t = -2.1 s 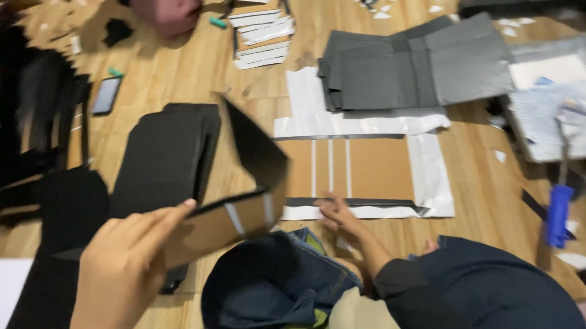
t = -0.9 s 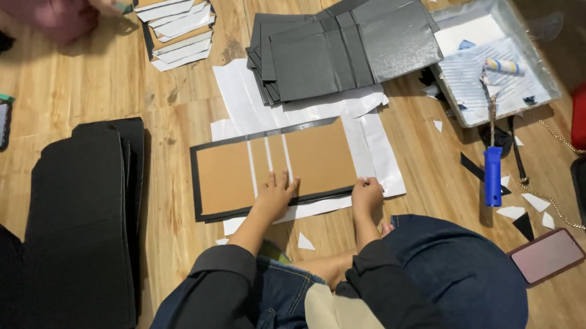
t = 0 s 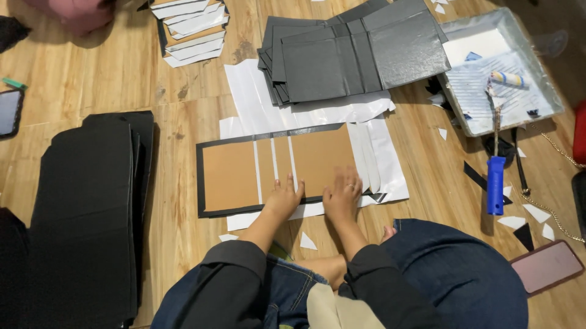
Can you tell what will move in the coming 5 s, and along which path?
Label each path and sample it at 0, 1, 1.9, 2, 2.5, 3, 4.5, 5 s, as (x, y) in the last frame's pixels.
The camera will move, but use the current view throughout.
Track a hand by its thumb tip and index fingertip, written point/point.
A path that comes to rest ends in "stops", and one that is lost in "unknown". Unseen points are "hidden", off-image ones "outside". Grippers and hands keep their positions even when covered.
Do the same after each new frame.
black and tan cardboard cover: (81, 227) (77, 231) (371, 197) (298, 195) (281, 154) (280, 169) (290, 166) (290, 166)
black and tan cardboard cover: hidden hidden (91, 218) (91, 218) (91, 218) (91, 218) (91, 218) (116, 212)
left hand: (289, 200)/(302, 183) (126, 223)/(122, 207) (199, 207)/(224, 189) (212, 193)/(237, 185) (267, 153)/(270, 151) (283, 207)/(299, 185) (127, 225)/(100, 223) (89, 220)/(102, 181)
right hand: (329, 187)/(337, 169) (319, 193)/(328, 176) (334, 174)/(343, 157) (348, 171)/(354, 159) (340, 184)/(345, 178) (348, 185)/(351, 184) (321, 195)/(320, 182) (313, 200)/(320, 183)

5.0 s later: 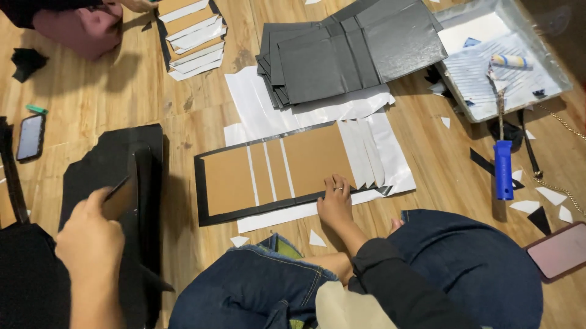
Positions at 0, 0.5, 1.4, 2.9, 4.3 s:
black and tan cardboard cover: (128, 219) (273, 185) (263, 174) stops
black and tan cardboard cover: hidden (100, 225) (100, 225) (100, 225) (262, 174)
left hand: (105, 228)/(114, 192) (237, 169)/(261, 170) (318, 200)/(327, 178) (271, 176)/(268, 161) (222, 177)/(255, 140)
right hand: (319, 198)/(325, 181) (360, 165)/(364, 154) (344, 177)/(351, 170) (322, 189)/(323, 179) (340, 166)/(347, 158)

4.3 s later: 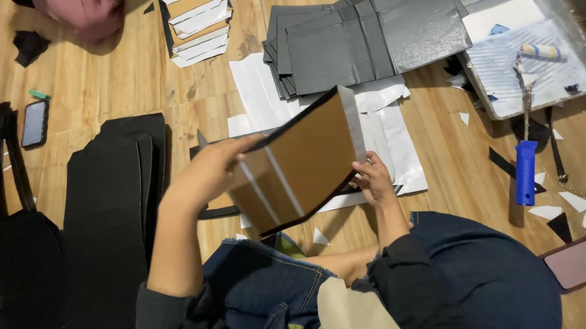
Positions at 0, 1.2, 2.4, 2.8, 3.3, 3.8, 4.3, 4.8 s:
black and tan cardboard cover: (270, 183) (266, 174) (255, 163) (255, 163) (255, 163) hidden hidden hidden
black and tan cardboard cover: (105, 228) (105, 228) (104, 233) (100, 183) (264, 193) (254, 160) (257, 172) (256, 171)
left hand: (228, 178)/(263, 139) (300, 206)/(319, 176) (151, 225)/(120, 216) (113, 192)/(112, 170) (224, 184)/(253, 175) (260, 166)/(266, 143) (280, 202)/(291, 174) (280, 208)/(291, 176)
right hand: (352, 164)/(360, 156) (349, 182)/(352, 181) (328, 188)/(331, 172) (327, 189)/(331, 172) (343, 168)/(354, 148) (334, 176)/(336, 170) (335, 179)/(339, 172) (342, 181)/(343, 184)

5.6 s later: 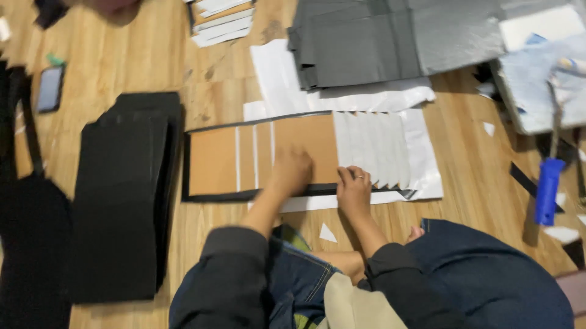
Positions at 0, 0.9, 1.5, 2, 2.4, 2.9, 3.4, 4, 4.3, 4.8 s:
black and tan cardboard cover: (116, 210) (116, 209) (150, 212) (247, 174) (253, 151) (249, 156) (244, 159) (244, 153) stops
left hand: (302, 172)/(306, 157) (154, 205)/(151, 194) (145, 171)/(166, 160) (208, 160)/(228, 129) (311, 190)/(324, 158) (320, 187)/(328, 168) (322, 191)/(331, 166) (316, 190)/(328, 169) (216, 146)/(199, 121) (149, 216)/(130, 209)
right hand: (343, 181)/(340, 170) (341, 179)/(338, 167) (328, 177)/(346, 158) (351, 169)/(357, 160) (334, 176)/(337, 173) (335, 171)/(335, 166) (336, 173)/(338, 172) (333, 175)/(338, 164) (334, 176)/(333, 168) (331, 174)/(331, 165)

